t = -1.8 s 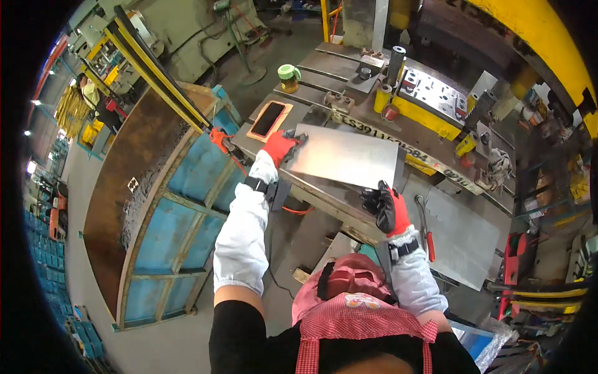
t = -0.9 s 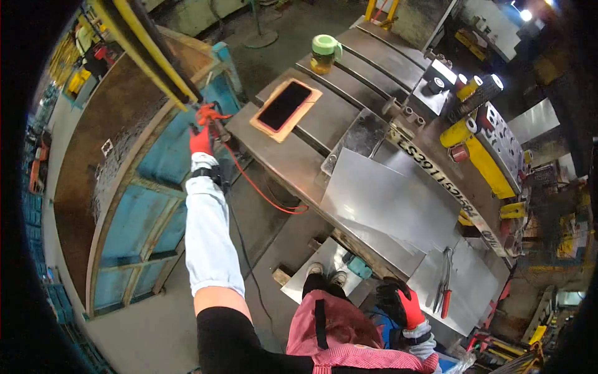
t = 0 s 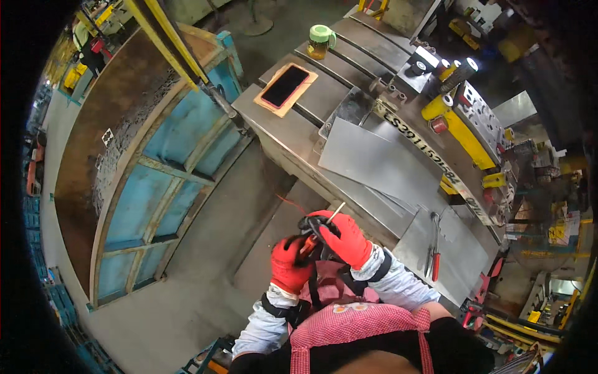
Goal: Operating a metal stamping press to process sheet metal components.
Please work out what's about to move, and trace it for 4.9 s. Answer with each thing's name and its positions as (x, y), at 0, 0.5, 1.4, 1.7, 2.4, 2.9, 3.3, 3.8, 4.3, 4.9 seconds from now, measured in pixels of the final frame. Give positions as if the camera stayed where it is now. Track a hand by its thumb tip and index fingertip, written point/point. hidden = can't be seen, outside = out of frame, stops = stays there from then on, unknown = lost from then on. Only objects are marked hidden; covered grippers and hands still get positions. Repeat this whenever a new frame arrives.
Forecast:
rectangular metal sheet: (381, 165) (381, 165) hidden hidden (378, 157) (381, 165) (394, 182) (393, 171) (391, 169) (394, 167)
orange air blow gun: (310, 242) (326, 254) (323, 236) (317, 233) (311, 238) (319, 249) (338, 248) (343, 250) stops
left hand: (317, 252)/(307, 236) (334, 256)/(320, 235) (323, 239)/(306, 225) (319, 237)/(303, 222) (315, 242)/(300, 227) (322, 251)/(310, 236) (334, 252)/(323, 238) (340, 254)/(329, 241) stops
right hand: (320, 229)/(315, 213) (358, 219)/(350, 203) unknown

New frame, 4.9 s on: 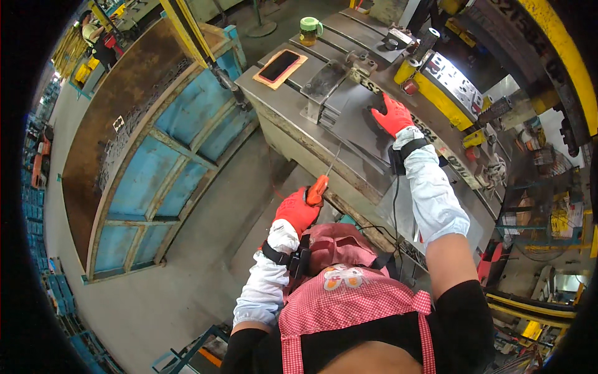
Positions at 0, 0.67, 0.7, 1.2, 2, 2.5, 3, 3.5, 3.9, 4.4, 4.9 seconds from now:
orange air blow gun: (318, 188) (321, 180) (321, 181) (322, 177) (314, 168) (335, 185) (352, 191) (337, 185) (256, 174) (208, 67) (222, 68)
left hand: (321, 200)/(311, 192) (321, 194)/(310, 189) (321, 193)/(310, 189) (321, 193)/(311, 187) (320, 185)/(311, 187) (336, 200)/(324, 197) (351, 207)/(339, 197) (335, 201)/(328, 183) (263, 184)/(253, 171) (220, 99)/(210, 91) (219, 101)/(218, 95)

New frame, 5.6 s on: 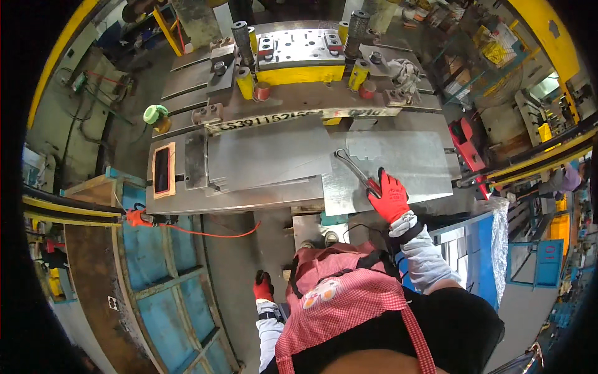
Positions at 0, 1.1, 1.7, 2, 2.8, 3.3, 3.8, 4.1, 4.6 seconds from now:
rectangular metal sheet: (271, 154) (271, 154) (281, 183) (277, 179) (286, 175) (295, 193) (303, 197) (297, 200) (296, 198)
red-handled metal tongs: (357, 171) (341, 154) (351, 143) (335, 149) (332, 144) (323, 129) (326, 152) (289, 196) (298, 164)
left hand: (264, 274)/(260, 269) (318, 201)/(308, 180) (288, 174)/(288, 163) (274, 169)/(281, 170) (278, 165)/(288, 168) (295, 212)/(296, 207) (291, 209)/(305, 199) (284, 203)/(297, 191) (295, 206)/(266, 202)
right hand: (369, 194)/(381, 170) (359, 189)/(354, 166) (376, 171)/(360, 152) (353, 178)/(346, 159) (337, 166)/(341, 143) (322, 162)/(321, 149) (326, 178)/(324, 163) (318, 200)/(303, 183) (317, 184)/(311, 168)

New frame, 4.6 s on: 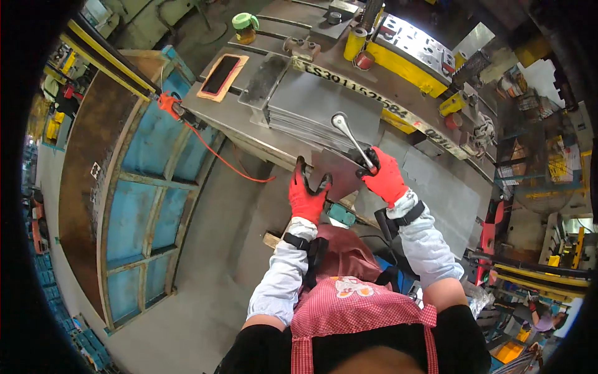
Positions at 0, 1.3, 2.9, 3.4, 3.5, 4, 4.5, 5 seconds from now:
rectangular metal sheet: (336, 174) (341, 105) (336, 105) (330, 108) (330, 105) (335, 105) (333, 102) (341, 98)
red-handled metal tongs: (356, 145) (383, 127) (385, 143) (398, 123) (391, 141) (401, 140) (389, 161) (393, 155)
left hand: (327, 181)/(303, 161) (348, 139)/(346, 111) (345, 164)/(348, 141) (345, 166)/(348, 142) (346, 165)/(348, 142) (345, 160)/(349, 137) (346, 161)/(347, 139) (346, 155)/(345, 141)
right hand: (363, 174)/(366, 156) (370, 154)/(381, 148) (387, 175)/(390, 155) (395, 160)/(399, 148) (389, 172)/(393, 163) (392, 176)/(393, 163) (390, 191)/(388, 175) (389, 196)/(388, 174)

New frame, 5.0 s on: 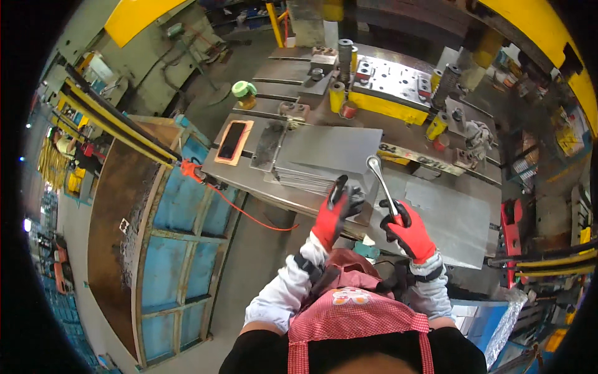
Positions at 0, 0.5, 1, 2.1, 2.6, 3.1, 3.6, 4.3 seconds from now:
rectangular metal sheet: (332, 152) (338, 145) (394, 112) (391, 106) stops
red-handled metal tongs: (386, 191) (407, 212) (420, 211) (414, 127) (433, 177) (453, 232) stops
left hand: (346, 199)/(345, 186) (337, 180)/(339, 171) (378, 122)/(376, 123) (371, 128)/(385, 135) (373, 122)/(384, 128) stops
right hand: (388, 227)/(385, 208) (405, 250)/(404, 224) (409, 249)/(424, 217) (397, 151)/(405, 141) (416, 199)/(423, 187) (438, 242)/(444, 238) stops

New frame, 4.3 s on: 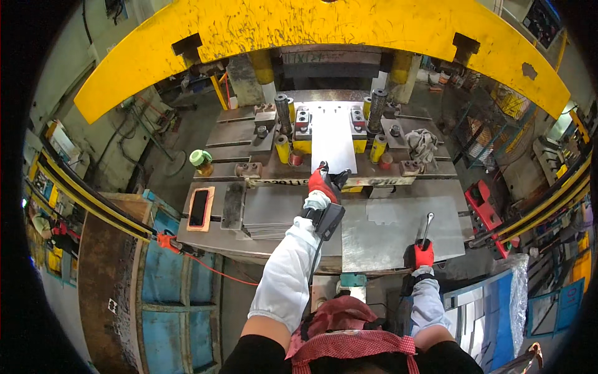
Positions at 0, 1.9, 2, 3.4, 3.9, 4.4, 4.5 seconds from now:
rectangular metal sheet: (333, 140) (333, 142) (330, 142) (331, 128) stops
red-handled metal tongs: (426, 232) (380, 180) (372, 170) (418, 235) stops
left hand: (322, 162)/(331, 161) (321, 163)/(331, 164) (318, 164)/(329, 166) (320, 158)/(326, 158) (319, 149)/(333, 151) (308, 200)/(315, 193) (308, 243)/(305, 227)
right hand: (414, 245)/(424, 242) (386, 211)/(389, 196) (377, 197)/(379, 183) (408, 251)/(409, 248) (410, 247)/(412, 244) stops

